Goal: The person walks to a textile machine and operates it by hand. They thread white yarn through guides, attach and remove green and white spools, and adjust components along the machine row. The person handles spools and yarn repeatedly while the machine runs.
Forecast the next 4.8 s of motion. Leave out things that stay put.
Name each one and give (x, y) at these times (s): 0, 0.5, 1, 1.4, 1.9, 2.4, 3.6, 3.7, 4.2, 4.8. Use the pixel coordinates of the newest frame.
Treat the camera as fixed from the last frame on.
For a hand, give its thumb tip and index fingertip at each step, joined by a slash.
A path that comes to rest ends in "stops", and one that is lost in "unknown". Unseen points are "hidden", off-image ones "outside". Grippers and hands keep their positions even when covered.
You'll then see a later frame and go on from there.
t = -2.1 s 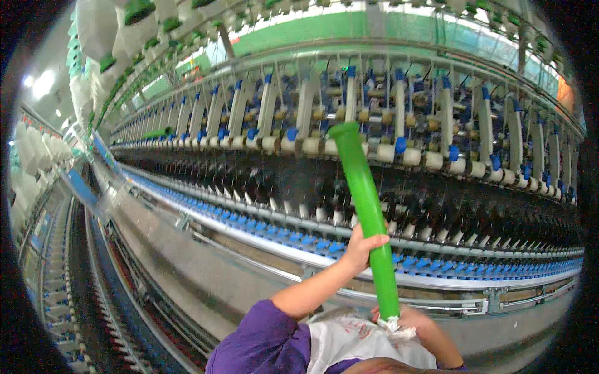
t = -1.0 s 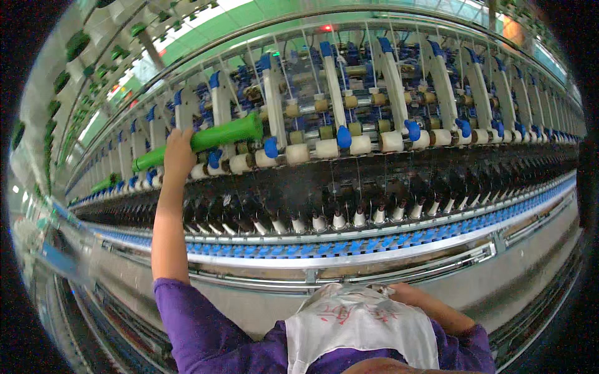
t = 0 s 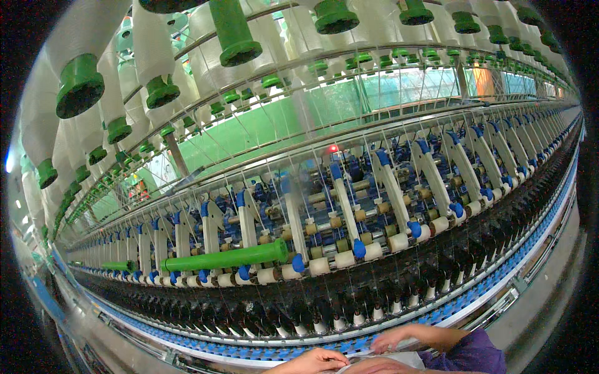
green bobbin with thin white winding: (227, 17) (227, 17) (227, 17) (223, 12) (271, 203) (237, 235) (233, 238) stops
full white yarn spool with green core: (171, 4) (171, 4) (171, 4) (171, 4) (171, 4) (171, 4) outside (176, 15) (194, 0) (200, 17)
left hand: (345, 365)/(344, 365) (347, 364)/(343, 364) (279, 272)/(278, 253) (250, 16)/(227, 15) (289, 252)/(274, 201) (232, 243)/(236, 224) (223, 16)/(181, 15) (239, 50)/(185, 45) (237, 22)/(195, 25) (200, 48)/(211, 46)
right hand: (373, 347)/(372, 352) (368, 275)/(354, 265) (297, 147)/(291, 131) (255, 59)/(260, 56) (276, 101)/(263, 85) (292, 189)/(289, 178) (327, 274)/(328, 262) (326, 273)/(329, 262) (328, 269)/(328, 262) (288, 192)/(271, 172)

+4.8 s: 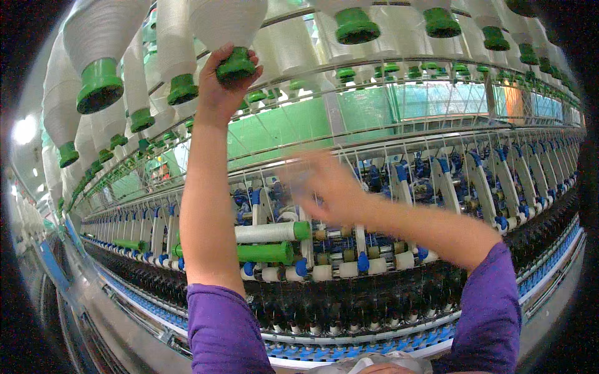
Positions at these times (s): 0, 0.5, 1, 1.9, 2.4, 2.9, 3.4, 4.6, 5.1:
full white yarn spool with green core: (228, 15) (232, 38) (232, 72) hidden hidden hidden hidden hidden hidden
white yarn strand: hidden hidden hidden hidden (323, 135) (327, 149) (339, 199) (328, 188) (328, 192)
left hand: (224, 49)/(235, 48) (246, 44)/(249, 46) (238, 39)/(245, 41) (248, 52)/(234, 44) unknown
right hand: (300, 199)/(285, 177) outside (278, 7)/(281, 10) (302, 95)/(305, 89) (331, 150)/(330, 147) (335, 144)/(331, 139) (336, 205)/(342, 201) (326, 186)/(339, 188) (326, 190)/(335, 190)

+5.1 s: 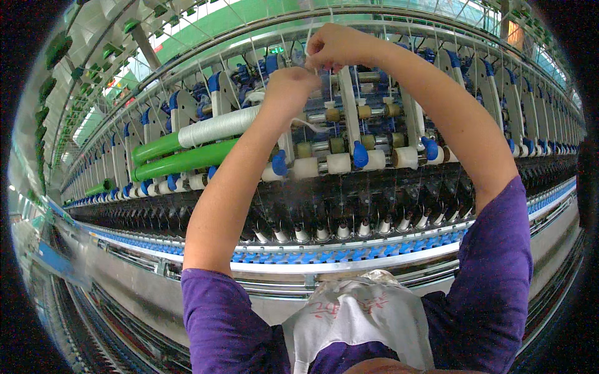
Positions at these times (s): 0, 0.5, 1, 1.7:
left hand: (320, 79)/(316, 84) (340, 169)/(335, 166) (287, 262)/(291, 261) (277, 268)/(281, 269)
right hand: (307, 65)/(319, 64) (318, 74)/(321, 68) (325, 74)/(320, 72) (326, 88)/(327, 86)

